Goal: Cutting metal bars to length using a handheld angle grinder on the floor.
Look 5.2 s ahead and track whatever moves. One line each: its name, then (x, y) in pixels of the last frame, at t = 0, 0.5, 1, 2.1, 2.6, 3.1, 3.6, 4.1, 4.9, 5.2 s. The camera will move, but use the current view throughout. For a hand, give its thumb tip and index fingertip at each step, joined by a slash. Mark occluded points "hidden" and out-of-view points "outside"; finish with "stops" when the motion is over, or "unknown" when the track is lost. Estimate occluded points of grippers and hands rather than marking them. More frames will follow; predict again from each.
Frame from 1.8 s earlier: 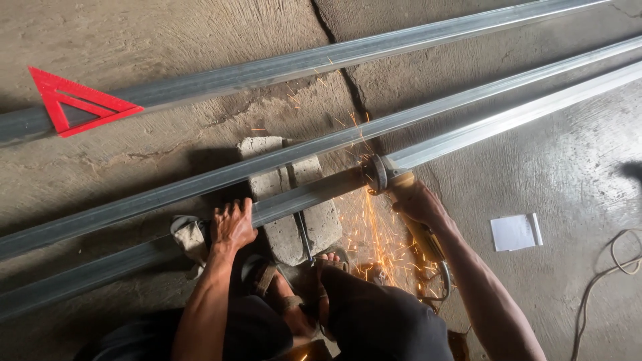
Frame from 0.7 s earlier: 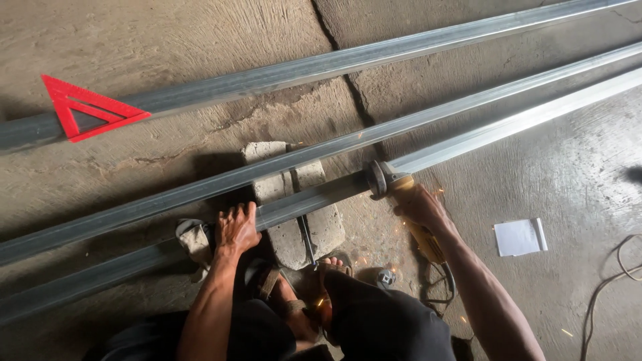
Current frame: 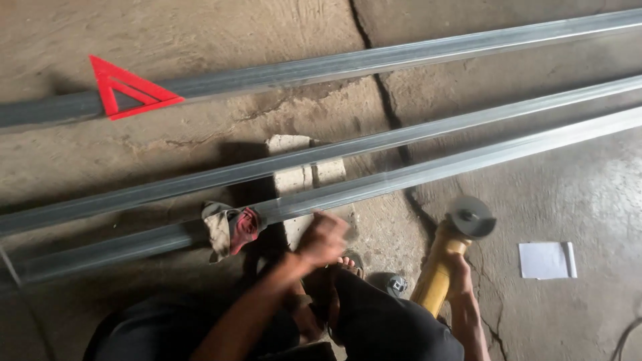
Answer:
yellow angle grinder: (446, 253) (441, 254) (448, 254) (464, 278) (470, 277) (477, 273) (474, 274) (473, 273) (433, 213) (429, 220)
long galvanized square tube: (186, 235) (186, 235) (186, 235) (186, 235) (186, 235) (186, 235) (189, 239) (156, 248) (165, 237) (165, 237)
long galvanized square tube: (343, 148) (343, 148) (343, 148) (327, 157) (338, 152) (339, 151) (343, 150) (343, 150) (351, 152) (351, 155)
red and beige rag: (231, 230) (231, 230) (231, 230) (231, 230) (231, 230) (231, 230) (227, 234) (143, 266) (160, 256) (160, 256)
left hand: (344, 233)/(350, 232) (409, 296)/(402, 274) (401, 290)/(397, 257) (167, 193)/(168, 191) (271, 164)/(272, 170) (363, 178)/(365, 137) (304, 224)/(298, 200) (224, 248)/(216, 223) (250, 184)/(243, 175) (250, 186)/(242, 175)
right hand: (445, 255)/(429, 251) (444, 245)/(431, 236) (439, 258)/(437, 243) (463, 280)/(450, 271) (467, 277)/(451, 268) (475, 272)/(458, 263) (470, 275)/(459, 266) (470, 272)/(455, 266) (414, 218)/(428, 208) (414, 228)/(430, 217)

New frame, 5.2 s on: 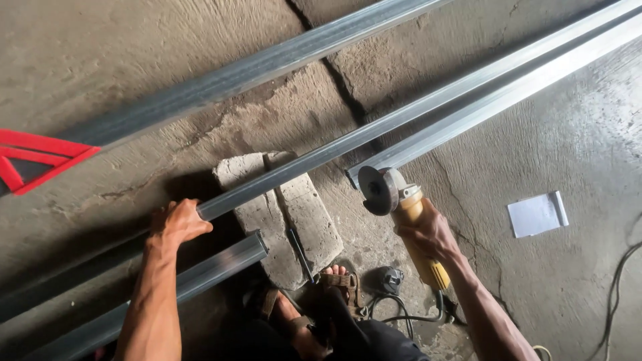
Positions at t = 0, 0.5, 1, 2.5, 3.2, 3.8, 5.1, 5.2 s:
yellow angle grinder: (410, 219) (396, 198) (395, 200) (393, 202) (394, 200) stops
right hand: (396, 233)/(411, 214) (381, 211)/(399, 192) (379, 211)/(395, 193) (378, 212)/(394, 193) (379, 210)/(395, 190) stops

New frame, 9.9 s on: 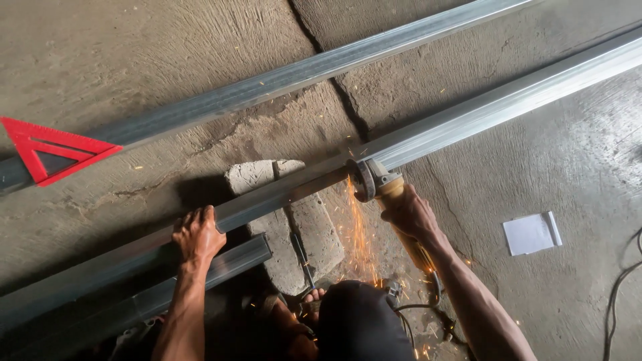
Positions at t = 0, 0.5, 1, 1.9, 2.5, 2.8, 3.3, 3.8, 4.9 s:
yellow angle grinder: (396, 206) (404, 219) (416, 234) (417, 230) (404, 227) (400, 224) stops
left hand: (214, 221)/(208, 210) (210, 221)/(208, 210) (235, 238)/(210, 214) (242, 224)/(216, 224) (245, 235)/(219, 227) (246, 234)/(221, 225) stops
right hand: (383, 217)/(399, 196) (388, 231)/(403, 211) (402, 245)/(415, 226) (398, 241)/(417, 224) (391, 238)/(406, 219) (388, 236)/(404, 218) stops

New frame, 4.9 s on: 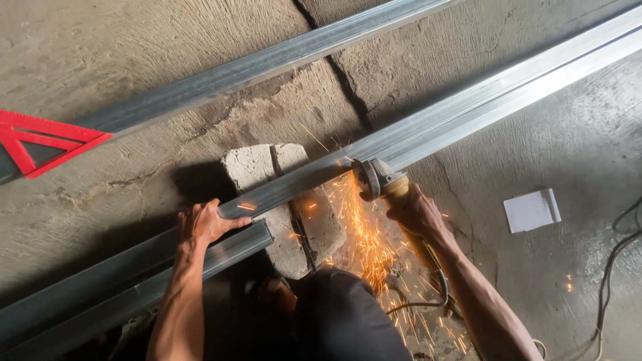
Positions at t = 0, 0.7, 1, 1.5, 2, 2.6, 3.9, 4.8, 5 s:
yellow angle grinder: (400, 203) (401, 199) (403, 201) (401, 190) (399, 190) stops
right hand: (386, 214)/(402, 195) (387, 212)/(404, 192) (384, 213)/(401, 191) (381, 202)/(397, 183) stops

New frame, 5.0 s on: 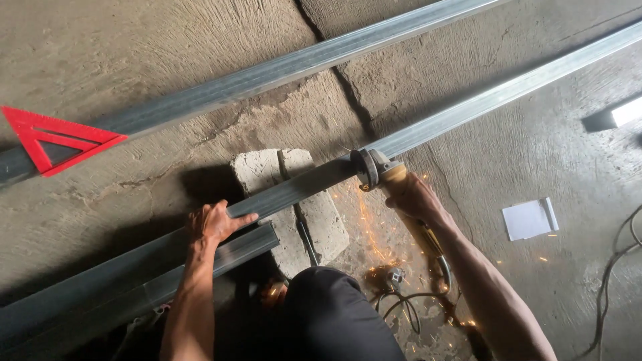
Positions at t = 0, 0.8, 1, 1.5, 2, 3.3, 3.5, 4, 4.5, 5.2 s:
yellow angle grinder: (401, 192) (400, 189) (400, 189) (401, 187) (399, 185) (398, 184) (399, 185) (400, 180) (428, 213) (417, 225)
long galvanized square tube: (319, 179) (319, 178) (319, 178) (319, 178) (318, 179) (318, 178) (317, 178) (315, 180) (322, 177) (323, 194)
left hand: (255, 218)/(226, 212) (256, 218)/(226, 212) (257, 217)/(227, 212) (257, 218)/(227, 212) (256, 218)/(228, 213) (257, 217)/(228, 214) (257, 217)/(227, 213) (254, 224)/(231, 214) (249, 226)/(224, 214) (262, 242)/(231, 228)
right hand: (384, 205)/(400, 186) (380, 203)/(397, 186) (379, 201)/(396, 184) (379, 199)/(393, 182) (379, 198)/(394, 182) (377, 198)/(395, 180) (376, 195)/(394, 180) (378, 190)/(392, 177) (414, 222)/(422, 204) (405, 229)/(415, 214)

